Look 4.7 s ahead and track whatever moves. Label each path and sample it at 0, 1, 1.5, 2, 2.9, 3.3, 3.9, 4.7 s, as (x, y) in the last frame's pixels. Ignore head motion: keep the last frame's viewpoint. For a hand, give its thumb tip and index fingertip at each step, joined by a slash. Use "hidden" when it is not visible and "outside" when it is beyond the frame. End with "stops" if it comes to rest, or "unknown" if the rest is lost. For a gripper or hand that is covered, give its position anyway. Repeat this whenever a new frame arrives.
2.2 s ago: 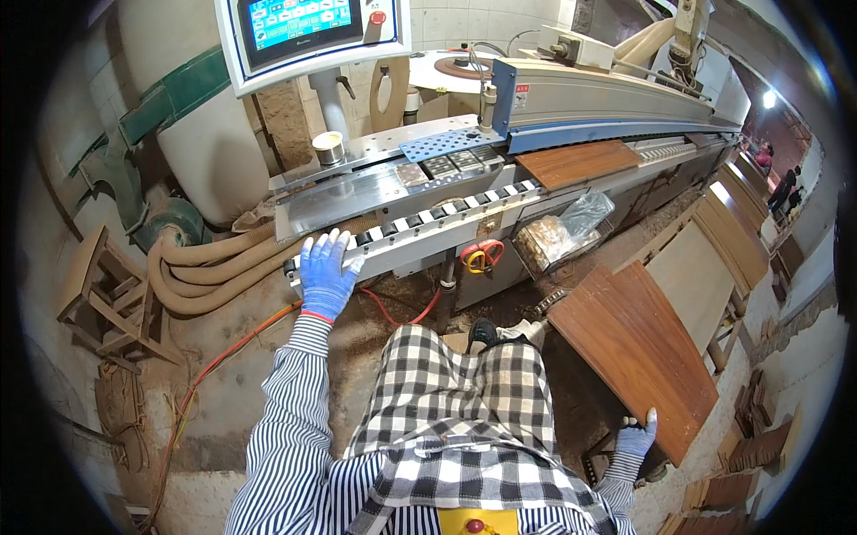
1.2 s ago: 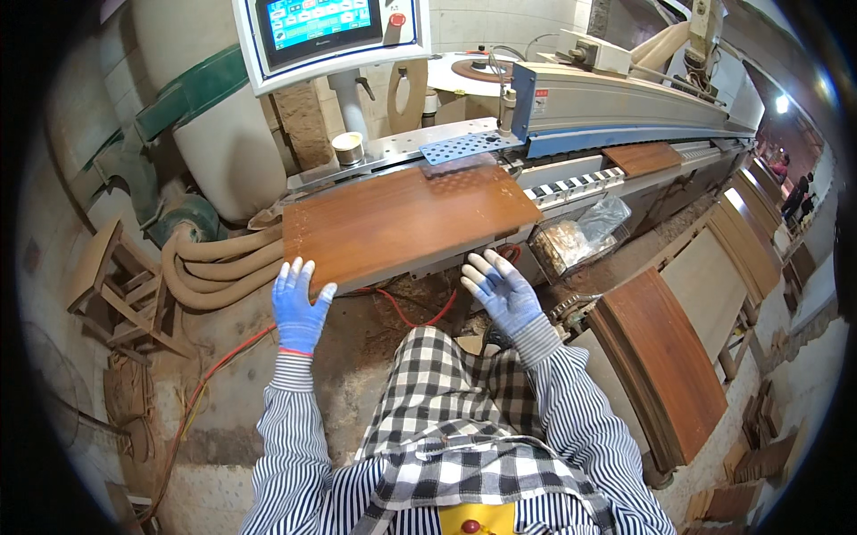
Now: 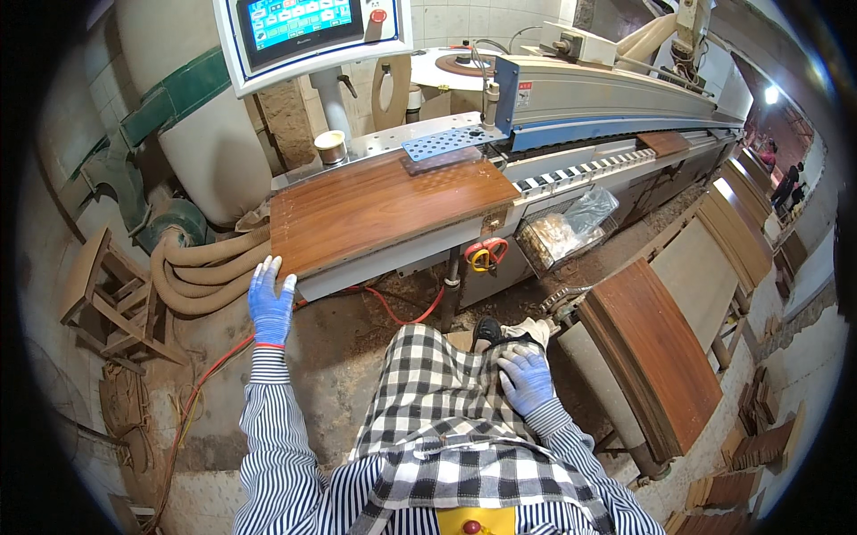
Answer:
reddish-brown wooden panel: (388, 207) (417, 198) (684, 137) stops
reddish-brown wooden panel: (660, 348) (660, 348) (662, 349) (655, 346) (622, 343) (521, 281) (381, 224) (385, 210)
left hand: (291, 278)/(276, 259) (340, 259)/(319, 238) (363, 250)/(351, 230) (358, 251)/(347, 231) (359, 262)/(345, 238) (412, 335)/(392, 287) (324, 287)/(296, 263) (301, 276)/(283, 256)
right hand: (504, 375)/(502, 360) (572, 332)/(577, 313) (593, 311)/(592, 291) (634, 373)/(616, 376) (648, 407)/(642, 403) (574, 335)/(566, 330) (497, 283)/(480, 271) (506, 371)/(503, 357)

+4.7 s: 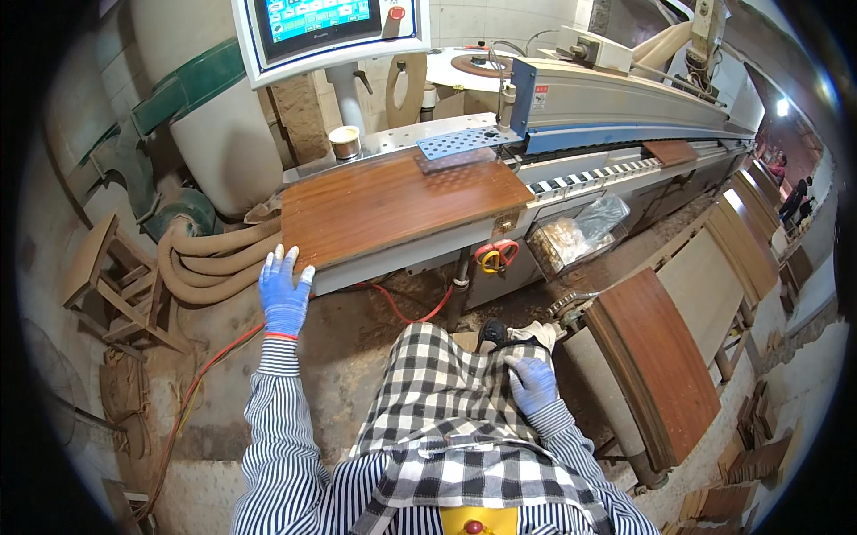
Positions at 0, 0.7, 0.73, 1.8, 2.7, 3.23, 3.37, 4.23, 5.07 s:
reddish-brown wooden panel: (402, 207) (411, 202) (411, 203) (693, 152) stops
reddish-brown wooden panel: (662, 356) (662, 356) (662, 356) (666, 359) (646, 363) (625, 357) (608, 335) (398, 218) (402, 205)
left hand: (310, 270)/(293, 249) (298, 273)/(288, 252) (299, 273)/(288, 251) (365, 246)/(350, 227) (362, 248)/(349, 228) (358, 259)/(346, 230) (378, 284)/(359, 245) (320, 282)/(292, 257) (307, 270)/(288, 248)
right hand: (511, 373)/(509, 359) (513, 375)/(509, 359) (513, 375)/(509, 359) (598, 316)/(599, 294) (631, 394)/(613, 397) (648, 422)/(644, 415) (641, 404)/(635, 395) (499, 276)/(480, 262) (505, 381)/(503, 367)

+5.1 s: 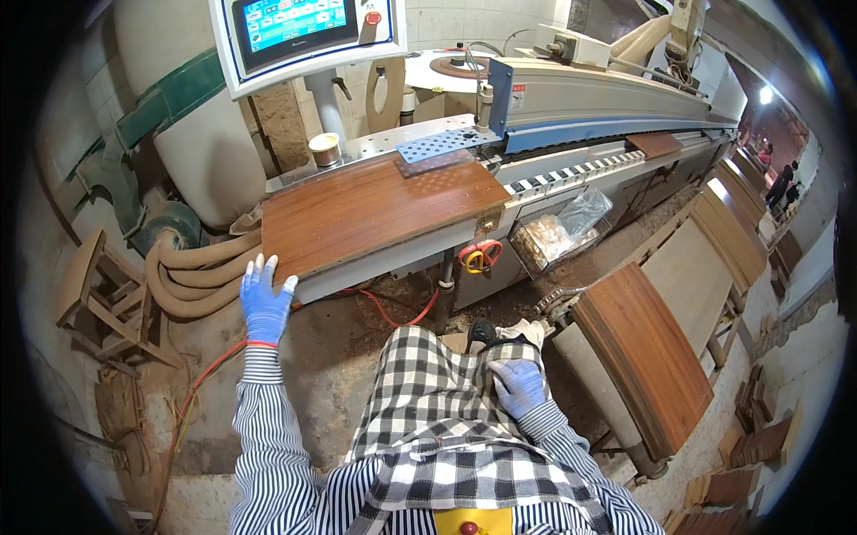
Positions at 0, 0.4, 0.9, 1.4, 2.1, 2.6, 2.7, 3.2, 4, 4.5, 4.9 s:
reddish-brown wooden panel: (382, 210) (385, 213) (407, 206) (683, 137) stops
reddish-brown wooden panel: (649, 350) (649, 350) (649, 350) (653, 352) (651, 349) (646, 350) (638, 352) (620, 353) (402, 240) (377, 205) (382, 208)
left hand: (293, 279)/(272, 258) (282, 282)/(267, 262) (312, 269)/(292, 247) (361, 251)/(346, 227) (356, 252)/(343, 234) (356, 252)/(344, 234) (356, 253)/(344, 234) (354, 266)/(342, 241) (331, 320)/(303, 288) (316, 270)/(288, 247) (295, 277)/(272, 256)
right hand: (496, 380)/(493, 366) (495, 380)/(493, 365) (509, 370)/(506, 357) (582, 305)/(585, 284) (630, 367)/(609, 372) (628, 378)/(611, 380) (623, 385)/(601, 386) (645, 407)/(639, 403) (456, 268)/(446, 271) (501, 352)/(498, 337) (489, 382)/(487, 365)

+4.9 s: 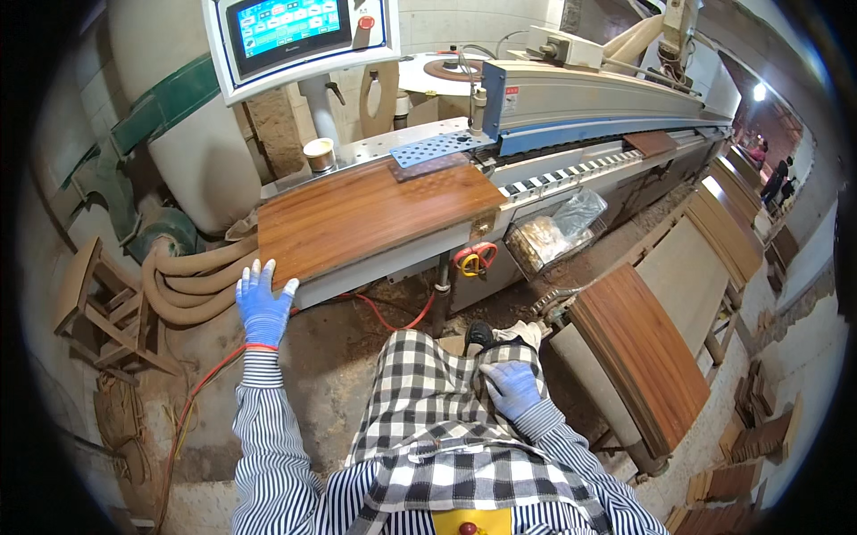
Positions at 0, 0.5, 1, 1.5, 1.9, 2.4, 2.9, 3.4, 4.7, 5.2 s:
reddish-brown wooden panel: (378, 214) (384, 216) (404, 206) (655, 141) stops
reddish-brown wooden panel: (645, 350) (645, 350) (645, 350) (650, 350) (647, 351) (645, 350) (623, 361) (565, 306) (378, 216) (379, 216)
left hand: (292, 283)/(269, 262) (282, 286)/(265, 265) (317, 274)/(289, 245) (347, 261)/(328, 238) (344, 258)/(330, 241) (344, 257)/(329, 243) (343, 259)/(328, 242) (391, 314)/(367, 267) (303, 279)/(277, 257) (280, 289)/(263, 269)
right hand: (487, 384)/(485, 367) (488, 384)/(484, 368) (512, 365)/(510, 352) (576, 313)/(578, 287) (574, 339)/(573, 319) (642, 380)/(625, 383) (645, 409)/(636, 403) (611, 372)/(604, 363) (494, 384)/(491, 367) (495, 383)/(492, 366)

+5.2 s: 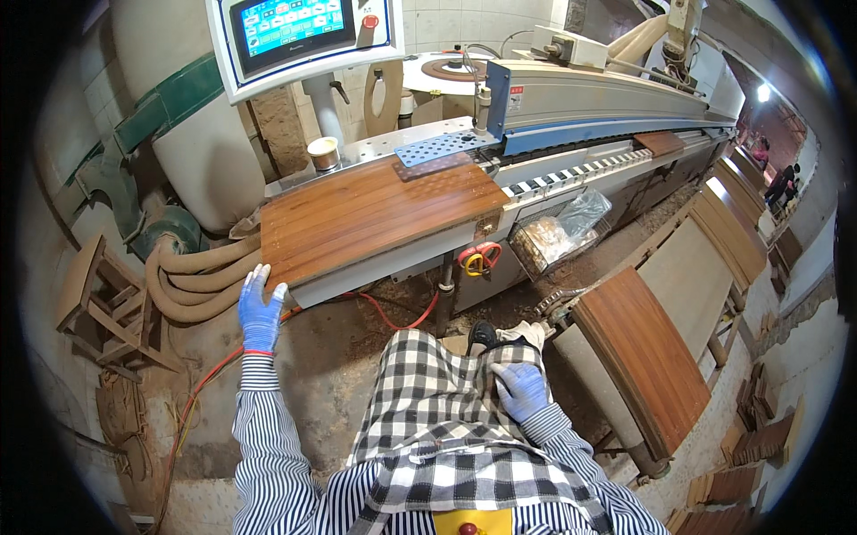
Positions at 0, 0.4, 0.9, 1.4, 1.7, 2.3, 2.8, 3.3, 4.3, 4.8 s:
reddish-brown wooden panel: (382, 214) (383, 214) (420, 200) (653, 142) stops
reddish-brown wooden panel: (647, 353) (647, 353) (647, 353) (653, 353) (649, 357) (647, 358) (631, 363) (555, 295) (376, 214) (378, 214)
left hand: (283, 287)/(266, 267) (284, 286)/(268, 265) (343, 264)/(316, 238) (356, 257)/(341, 237) (355, 257)/(341, 238) (356, 255)/(342, 237) (353, 260)/(341, 239) (408, 333)/(388, 283) (310, 279)/(281, 255) (289, 286)/(267, 265)
right hand: (498, 383)/(494, 367) (497, 383)/(494, 367) (555, 345)/(557, 329) (581, 314)/(580, 296) (577, 337)/(576, 325) (636, 382)/(616, 385) (648, 414)/(641, 408) (602, 362)/(594, 356) (500, 357)/(495, 342) (491, 389)/(487, 372)

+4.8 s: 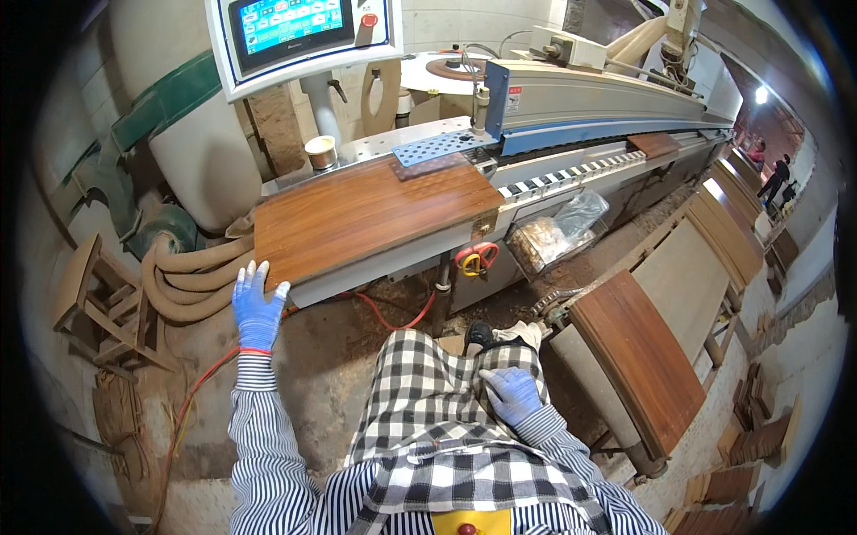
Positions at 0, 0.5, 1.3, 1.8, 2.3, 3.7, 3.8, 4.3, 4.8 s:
reddish-brown wooden panel: (376, 214) (377, 214) (439, 195) (620, 152) stops
reddish-brown wooden panel: (641, 356) (641, 356) (641, 356) (644, 356) (641, 351) (495, 275) (451, 270) (370, 229) (372, 219)
left hand: (285, 286)/(263, 265) (277, 288)/(259, 266) (358, 261)/(330, 236) (349, 258)/(335, 238) (346, 257)/(332, 240) (399, 353)/(374, 302) (374, 350)/(344, 308) (299, 302)/(270, 277) (294, 281)/(268, 257)
right hand: (488, 389)/(484, 372) (488, 388)/(484, 372) (562, 334)/(568, 316) (575, 325)/(572, 309) (620, 374)/(604, 378) (536, 329)/(526, 329) (495, 313)/(487, 316) (455, 286)/(439, 271) (497, 373)/(493, 358)

